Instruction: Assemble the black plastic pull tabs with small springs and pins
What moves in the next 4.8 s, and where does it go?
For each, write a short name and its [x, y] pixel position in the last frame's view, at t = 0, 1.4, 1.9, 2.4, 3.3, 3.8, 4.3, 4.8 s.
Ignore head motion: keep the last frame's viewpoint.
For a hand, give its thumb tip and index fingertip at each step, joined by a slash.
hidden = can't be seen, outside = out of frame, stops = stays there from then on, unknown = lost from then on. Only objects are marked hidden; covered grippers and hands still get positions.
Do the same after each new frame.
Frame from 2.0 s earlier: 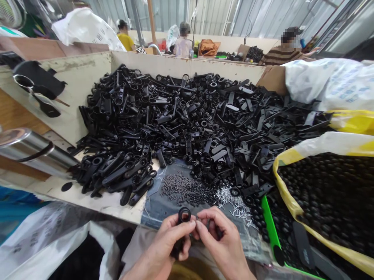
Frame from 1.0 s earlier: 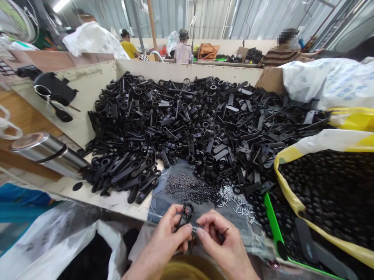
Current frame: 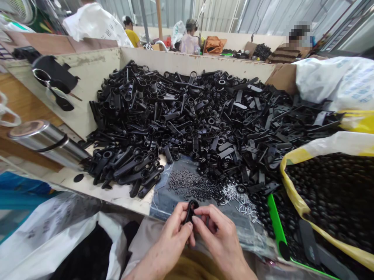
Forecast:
black plastic tab with ring end: [189, 215] [184, 210] [185, 209] [184, 210] hidden hidden hidden [172, 190]
flat black plastic lever piece: hidden hidden hidden hidden hidden hidden [200, 208] [189, 201]
thin metal pin tool: hidden [192, 214] [193, 213] [190, 213] [230, 182] [248, 167] hidden hidden
left hand: [197, 221]/[196, 212] [191, 209]/[190, 205] stops
right hand: [197, 216]/[193, 217] [203, 221]/[190, 216] [204, 220]/[192, 212] [206, 224]/[193, 212] [242, 191]/[241, 184] [250, 175]/[248, 166] [205, 205]/[194, 205] [196, 208]/[189, 197]

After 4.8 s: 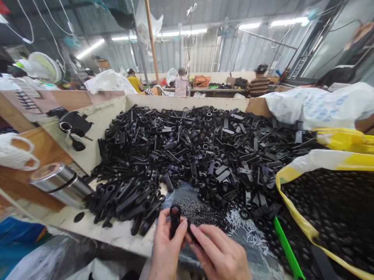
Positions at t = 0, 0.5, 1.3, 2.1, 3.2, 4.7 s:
black plastic tab with ring end: [175, 222] [182, 228] [187, 223] [200, 249] [154, 228] hidden
flat black plastic lever piece: [192, 233] [201, 229] [197, 236] [201, 245] [155, 225] hidden
left hand: [188, 217]/[176, 213] [192, 221]/[185, 217] [193, 221]/[188, 217] [204, 254]/[204, 229] [154, 233]/[158, 228] [129, 195]/[126, 179]
right hand: [200, 242]/[192, 229] [210, 241]/[200, 226] [201, 243]/[195, 233] [203, 244]/[207, 255] [172, 229]/[171, 214] [135, 170]/[138, 174]

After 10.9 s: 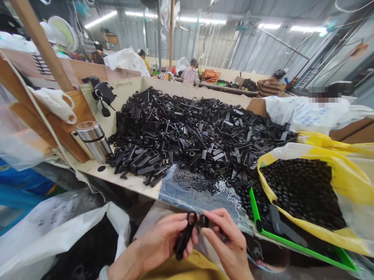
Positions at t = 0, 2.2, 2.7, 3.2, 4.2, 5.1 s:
black plastic tab with ring end: [185, 236] hidden hidden [191, 193] [192, 203] [180, 191]

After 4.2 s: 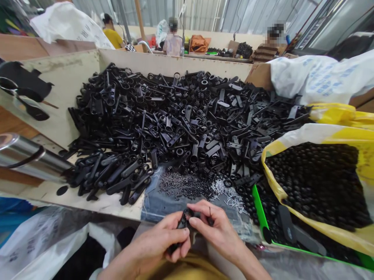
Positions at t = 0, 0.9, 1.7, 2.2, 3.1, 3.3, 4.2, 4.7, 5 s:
black plastic tab with ring end: [181, 226] [168, 201] [171, 198] [174, 198] [175, 196] [177, 195] [170, 205] [172, 204] [173, 205]
thin metal pin tool: [210, 213] [206, 210] [187, 203] hidden hidden [200, 213] [209, 197] stops
left hand: [194, 230]/[192, 227] [169, 202]/[171, 199] [169, 198]/[173, 205] [171, 199]/[173, 202] [171, 198]/[173, 199] [172, 198]/[176, 200] [187, 199]/[183, 207] [187, 200]/[183, 208] [187, 200]/[184, 211]
right hand: [191, 217]/[185, 209] [199, 207]/[196, 213] [186, 200]/[180, 203] [187, 201]/[183, 204] [197, 211]/[192, 215] [198, 210]/[193, 212] [188, 201]/[185, 204] [188, 202]/[185, 205] [189, 203]/[185, 208]

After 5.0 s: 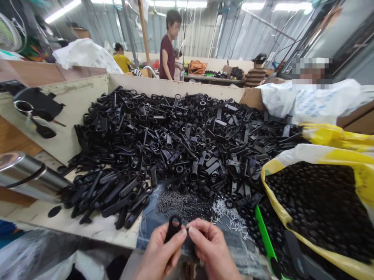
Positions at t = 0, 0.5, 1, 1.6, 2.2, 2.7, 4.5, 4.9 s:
black plastic tab with ring end: [173, 230] [179, 233] [185, 236] [182, 235] [177, 229] [177, 229] [175, 219] [183, 223]

